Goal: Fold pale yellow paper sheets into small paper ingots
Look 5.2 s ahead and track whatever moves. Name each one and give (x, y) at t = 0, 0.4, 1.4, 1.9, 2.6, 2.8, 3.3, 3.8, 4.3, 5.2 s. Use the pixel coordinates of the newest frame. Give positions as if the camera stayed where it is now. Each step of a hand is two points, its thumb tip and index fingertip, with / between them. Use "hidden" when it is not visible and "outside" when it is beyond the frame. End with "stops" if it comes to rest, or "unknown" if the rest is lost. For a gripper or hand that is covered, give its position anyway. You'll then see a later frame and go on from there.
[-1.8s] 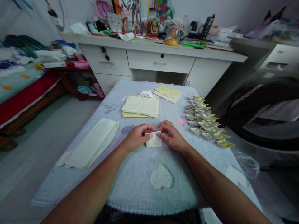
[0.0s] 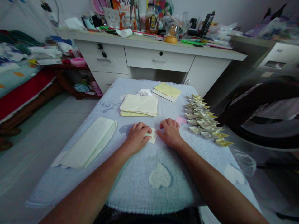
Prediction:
left hand: (150, 137)/(151, 133) (149, 137)/(150, 134) (148, 127)/(148, 122) (146, 133)/(148, 133) (147, 131)/(149, 129) (151, 139)/(151, 135) (148, 137)/(150, 137) (148, 137)/(147, 138) (149, 137)/(150, 136) (150, 133)/(146, 137)
right hand: (157, 131)/(160, 128) (160, 128)/(161, 127) (158, 130)/(159, 126) (159, 140)/(155, 131) (154, 136)/(152, 136) (154, 133)/(152, 135) (154, 137)/(150, 135) (156, 135)/(156, 135) (158, 134)/(159, 134) (157, 132)/(159, 133)

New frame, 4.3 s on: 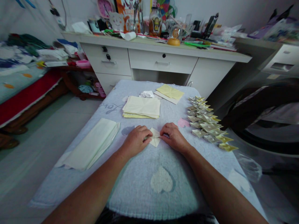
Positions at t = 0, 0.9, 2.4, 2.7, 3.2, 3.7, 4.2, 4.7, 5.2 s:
left hand: (151, 139)/(152, 138) (152, 135)/(147, 139) (151, 138)/(149, 140) (151, 137)/(149, 139) (147, 135)/(147, 138) (147, 134)/(145, 137) (146, 134)/(143, 137) (154, 135)/(155, 136) (155, 135)/(155, 135)
right hand: (160, 137)/(161, 137) (159, 134)/(161, 136) (154, 137)/(153, 136) (154, 137)/(155, 135) (157, 134)/(158, 135) (158, 133)/(161, 135) stops

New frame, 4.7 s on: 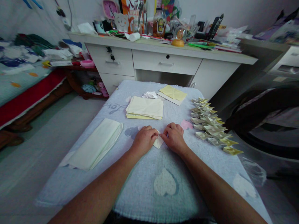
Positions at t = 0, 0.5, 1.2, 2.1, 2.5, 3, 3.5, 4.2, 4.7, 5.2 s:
small folded pale yellow paper: (158, 141) (159, 141) (156, 140) (157, 140) (158, 140) (157, 140) (159, 129) (159, 135) (159, 137) (158, 135)
left hand: (157, 136)/(158, 137) (158, 136)/(158, 136) (153, 137)/(155, 132) (154, 136)/(160, 132) (153, 137)/(159, 130) (154, 136)/(161, 128) (157, 129)/(156, 129) (156, 135)/(156, 134) (152, 140)/(156, 139) (154, 139)/(151, 140)
right hand: (160, 134)/(164, 136) (163, 135)/(165, 135) (158, 136)/(163, 131) (160, 135)/(164, 130) (166, 135)/(165, 130) (161, 138)/(163, 136) (162, 135)/(165, 126) (164, 137)/(161, 134) (166, 137)/(163, 138) (163, 137)/(163, 138)

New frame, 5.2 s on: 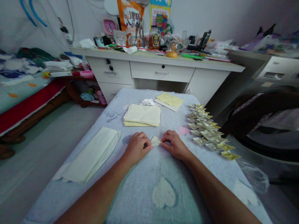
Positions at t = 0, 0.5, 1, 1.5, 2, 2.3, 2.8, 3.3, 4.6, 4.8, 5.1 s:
left hand: (152, 147)/(149, 147) (150, 143)/(149, 146) (149, 144)/(149, 146) (150, 143)/(148, 146) (150, 144)/(153, 137) (150, 143)/(156, 140) (150, 144)/(155, 140) (150, 144)/(155, 140) (147, 139)/(148, 138) (149, 139)/(147, 142) (149, 144)/(146, 143)
right hand: (161, 144)/(161, 145) (161, 141)/(161, 142) (161, 140)/(163, 142) (160, 140)/(163, 142) (160, 140)/(163, 142) (161, 140)/(164, 142) (160, 139)/(163, 142) (158, 140)/(161, 138) (158, 143)/(157, 143) stops

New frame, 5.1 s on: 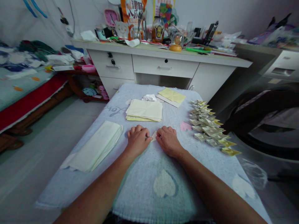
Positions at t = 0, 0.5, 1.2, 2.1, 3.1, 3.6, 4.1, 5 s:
left hand: (151, 138)/(148, 137) (150, 140)/(148, 136) (149, 140)/(149, 139) (157, 138)/(155, 133) (155, 135)/(157, 128) (154, 131)/(154, 127) (159, 137)/(156, 130) (161, 142)/(157, 144)
right hand: (157, 137)/(158, 137) (153, 138)/(158, 137) (163, 135)/(163, 132) (161, 133)/(165, 127) (163, 135)/(164, 133) (164, 139)/(157, 135) (163, 132)/(163, 129) (162, 134)/(162, 139)

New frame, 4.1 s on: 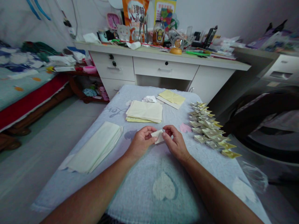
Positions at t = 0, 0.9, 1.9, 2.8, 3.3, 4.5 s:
small folded pale yellow paper: (158, 136) (159, 140) (157, 139) (156, 144) stops
left hand: (158, 138)/(156, 132) (161, 143)/(156, 146) (155, 135)/(154, 139) (153, 142)/(158, 142) (152, 145)/(156, 143) (153, 141)/(152, 143)
right hand: (163, 134)/(163, 131) (162, 136)/(162, 140) (160, 137)/(163, 143) (159, 140)/(160, 139) (159, 149)/(158, 143) (160, 141)/(160, 142)

